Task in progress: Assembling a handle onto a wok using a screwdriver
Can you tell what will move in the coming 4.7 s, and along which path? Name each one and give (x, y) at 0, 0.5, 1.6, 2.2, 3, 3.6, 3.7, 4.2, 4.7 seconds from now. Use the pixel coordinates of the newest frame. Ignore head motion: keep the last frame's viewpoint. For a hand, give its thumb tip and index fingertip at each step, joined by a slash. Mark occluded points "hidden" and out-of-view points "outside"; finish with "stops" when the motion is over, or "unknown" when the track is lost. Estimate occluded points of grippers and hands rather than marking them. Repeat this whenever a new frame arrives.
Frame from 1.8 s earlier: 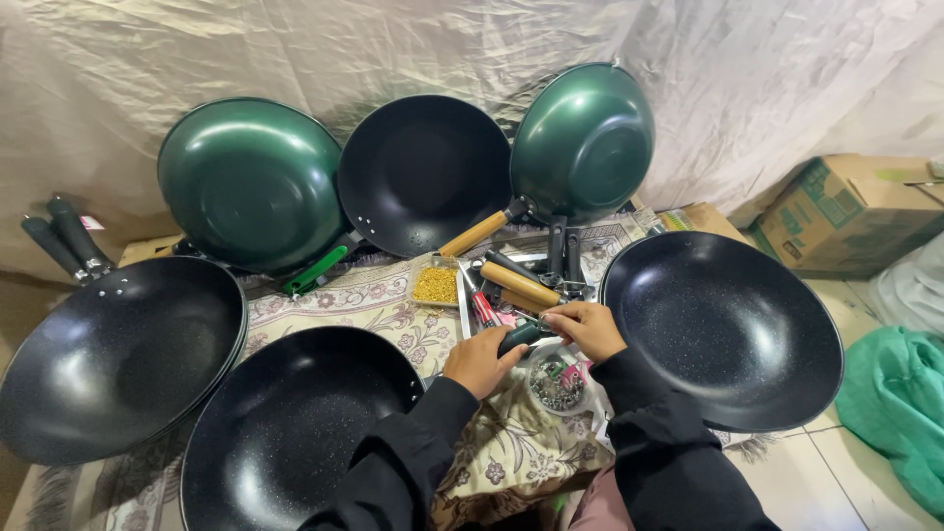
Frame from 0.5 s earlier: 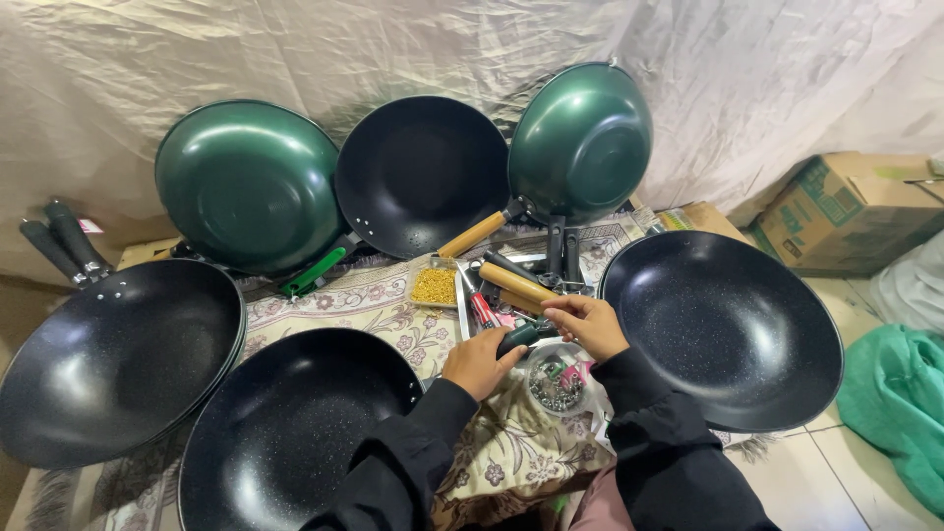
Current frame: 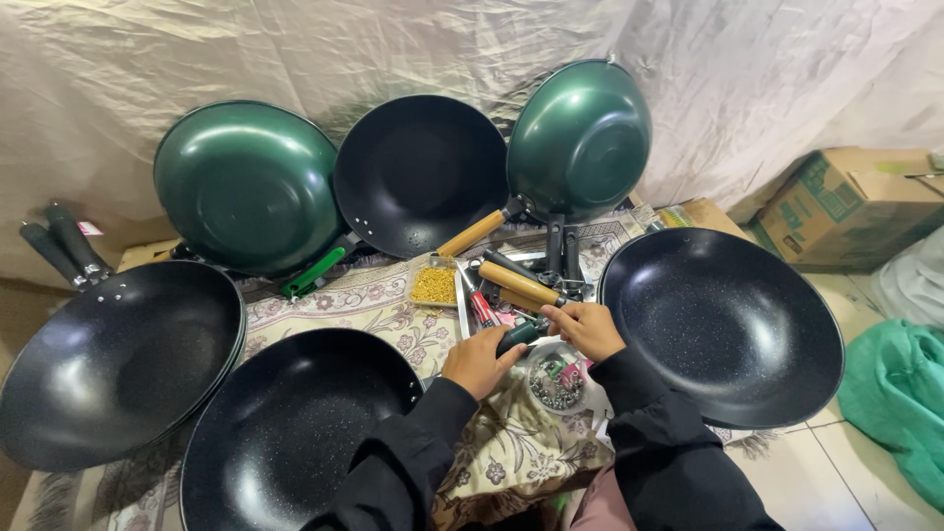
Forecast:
black wok with dark green handle: (302, 437) (301, 436) (311, 449) (314, 454) (323, 456) (319, 453) stops
left hand: (522, 348)/(508, 332) (522, 348)/(508, 333) (520, 345)/(510, 330) (452, 385)/(443, 365) (468, 384)/(456, 367) stops
right hand: (548, 309)/(552, 331) (545, 312)/(550, 325) (527, 331)/(527, 301) (531, 331)/(536, 302) (535, 333)/(544, 298) (547, 326)/(547, 291) (547, 322)/(541, 294) stops

